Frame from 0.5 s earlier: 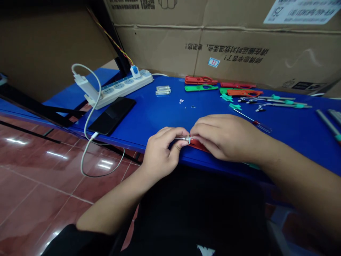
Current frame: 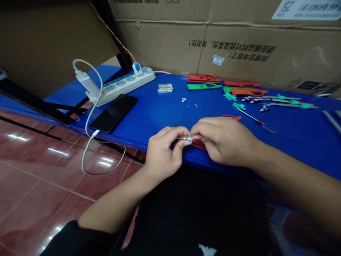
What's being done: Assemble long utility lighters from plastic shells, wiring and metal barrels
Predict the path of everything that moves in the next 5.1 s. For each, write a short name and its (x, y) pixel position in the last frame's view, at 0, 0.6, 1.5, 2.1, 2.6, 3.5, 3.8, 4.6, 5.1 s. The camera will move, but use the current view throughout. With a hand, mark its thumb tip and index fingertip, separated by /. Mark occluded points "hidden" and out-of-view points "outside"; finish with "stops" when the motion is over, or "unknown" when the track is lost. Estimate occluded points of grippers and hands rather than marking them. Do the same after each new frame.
red utility lighter with metal barrel: (200, 144) (216, 149) (209, 146) (215, 146) (215, 147) (220, 149) stops
small clear gas cartridge: (184, 139) (190, 141) (195, 146) (194, 146) (194, 146) (195, 145) (200, 149) stops
left hand: (188, 138)/(190, 136) (196, 145)/(197, 140) (198, 149)/(200, 145) (198, 149)/(199, 145) (198, 149)/(199, 146) (200, 149)/(201, 145) (206, 152)/(206, 147) (206, 152)/(205, 147) (207, 152)/(208, 147)
right hand: (200, 137)/(194, 140) (215, 134)/(210, 136) (213, 151)/(210, 153) (213, 154)/(211, 156) (214, 154)/(211, 159) (213, 150)/(211, 153) stops

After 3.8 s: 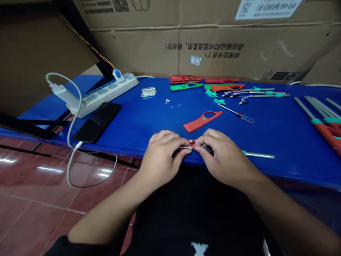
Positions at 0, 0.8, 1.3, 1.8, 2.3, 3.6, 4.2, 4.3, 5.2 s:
left hand: (190, 150)/(190, 145) (190, 150)/(189, 145) (191, 150)/(192, 144) (192, 149)/(193, 144) (191, 152)/(192, 146) (190, 144)/(192, 145) (191, 144)/(191, 144) (191, 144)/(190, 142) (183, 140)/(185, 134)
right hand: (198, 146)/(195, 150) (198, 146)/(195, 150) (197, 146)/(195, 150) (197, 146)/(195, 151) (200, 147)/(194, 148) (198, 145)/(196, 145) (204, 141)/(200, 140) (213, 140)/(209, 137) (221, 150)/(216, 145)

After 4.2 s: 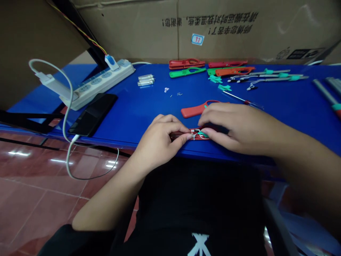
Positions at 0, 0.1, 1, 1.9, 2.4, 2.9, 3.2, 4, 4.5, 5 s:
red utility lighter with metal barrel: (202, 134) (206, 133) (207, 134) (208, 133) (208, 134) (208, 134) (208, 134) (209, 138) (208, 139) (208, 143)
red plastic shell half: (201, 109) (201, 109) (201, 109) (201, 109) (207, 107) (201, 108) (201, 112) (200, 135) (200, 137) (200, 142)
left hand: (191, 135)/(192, 135) (192, 135)/(191, 133) (183, 131)/(185, 125) (185, 131)/(185, 134) (197, 112)/(193, 109) (189, 113)/(188, 106) (182, 121)/(185, 113) (188, 145)/(198, 132) (196, 151)/(198, 131) (193, 150)/(198, 134)
right hand: (206, 132)/(202, 131) (217, 131)/(212, 127) (225, 141)/(219, 136) (238, 137)/(231, 135) (238, 113)/(225, 109) (225, 108)/(224, 109) (225, 120)/(216, 107) (221, 141)/(219, 136) (220, 143)/(221, 141) (224, 147)/(219, 141)

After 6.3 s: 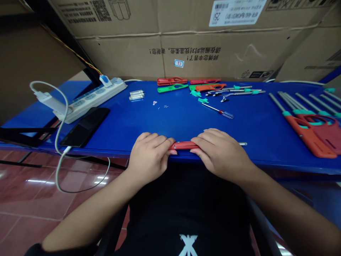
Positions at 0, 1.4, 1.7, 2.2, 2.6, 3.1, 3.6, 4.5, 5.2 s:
red utility lighter with metal barrel: (186, 146) (185, 140) (185, 140) (192, 141) (195, 142) (194, 142) (194, 143) (193, 143) (183, 113)
red plastic shell half: (182, 144) (179, 140) (179, 140) (186, 141) (190, 140) (187, 140) (189, 142) (190, 142) (187, 125)
left hand: (174, 148)/(174, 143) (173, 147)/(177, 136) (182, 148)/(185, 129) (194, 145)/(198, 135) (197, 144)/(200, 140) (196, 145)/(199, 141) (195, 147)/(197, 141) (191, 141)/(198, 145) (181, 101)/(187, 108)
right hand: (193, 149)/(191, 144) (203, 144)/(197, 137) (205, 143)/(199, 141) (205, 140)/(203, 142) (201, 143)/(198, 144) (214, 145)/(210, 138) (207, 144)/(206, 145) (201, 144)/(199, 147) (184, 141)/(188, 119)

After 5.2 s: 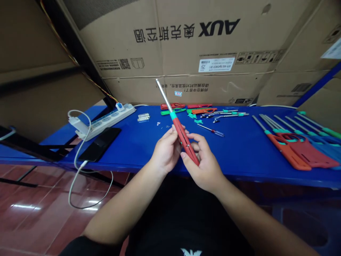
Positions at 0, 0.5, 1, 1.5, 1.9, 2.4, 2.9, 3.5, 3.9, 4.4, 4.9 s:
red utility lighter with metal barrel: (181, 133) (171, 143) (172, 146) (177, 143) (173, 147) (167, 145) (181, 152) (176, 153) (169, 160) (168, 159) (172, 141)
red plastic shell half: (184, 142) (178, 148) (178, 153) (181, 150) (179, 153) (175, 150) (184, 162) (179, 155) (173, 163) (172, 162) (174, 146)
left hand: (180, 124)/(185, 129) (180, 151)/(175, 145) (181, 145)/(177, 146) (183, 143)/(181, 141) (177, 149)/(176, 145) (176, 139)/(174, 154) (177, 147)/(180, 164) (173, 158)/(179, 165) (157, 161)/(169, 152) (159, 161)/(170, 155) (169, 136)/(179, 131)
right hand: (182, 155)/(185, 137) (184, 158)/(182, 151) (184, 167)/(174, 150) (179, 167)/(172, 143) (178, 161)/(172, 148) (180, 155)/(175, 142) (174, 164)/(179, 176) (174, 159)/(177, 169) (172, 169)/(170, 158) (174, 165)/(174, 161) (173, 148)/(173, 146)

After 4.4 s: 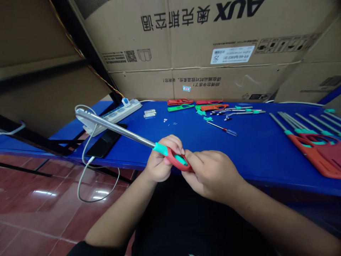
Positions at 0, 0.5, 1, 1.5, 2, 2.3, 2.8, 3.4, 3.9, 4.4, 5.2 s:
red utility lighter with metal barrel: (177, 159) (181, 139) (193, 139) (197, 138) (188, 140) (182, 147) (178, 152) (173, 150) (167, 146) stops
red plastic shell half: (181, 162) (183, 144) (195, 145) (199, 143) (194, 146) (190, 150) (186, 153) (181, 152) (176, 147) stops
small screwdriver with clear handle: (224, 129) (224, 129) (224, 129) (224, 129) (224, 129) (224, 129) (224, 129) (224, 129) (224, 129) (224, 129) (207, 120)
left hand: (170, 162)/(181, 156) (179, 134)/(190, 129) (199, 140)/(204, 137) (191, 132)/(195, 133) (185, 134)/(181, 151) (181, 146)/(179, 160) (173, 152)/(170, 154) (173, 143)/(174, 146) (166, 118)/(165, 119) (167, 125)/(167, 126) (186, 118)/(185, 116)
right hand: (184, 166)/(183, 160) (183, 147)/(182, 144) (190, 149)/(188, 141) (195, 144)/(195, 142) (192, 155)/(192, 147) (194, 160)/(196, 152) (198, 160)/(193, 147) (190, 148)/(192, 150) (197, 117)/(196, 120) (218, 112)/(218, 113) (203, 121)/(202, 122)

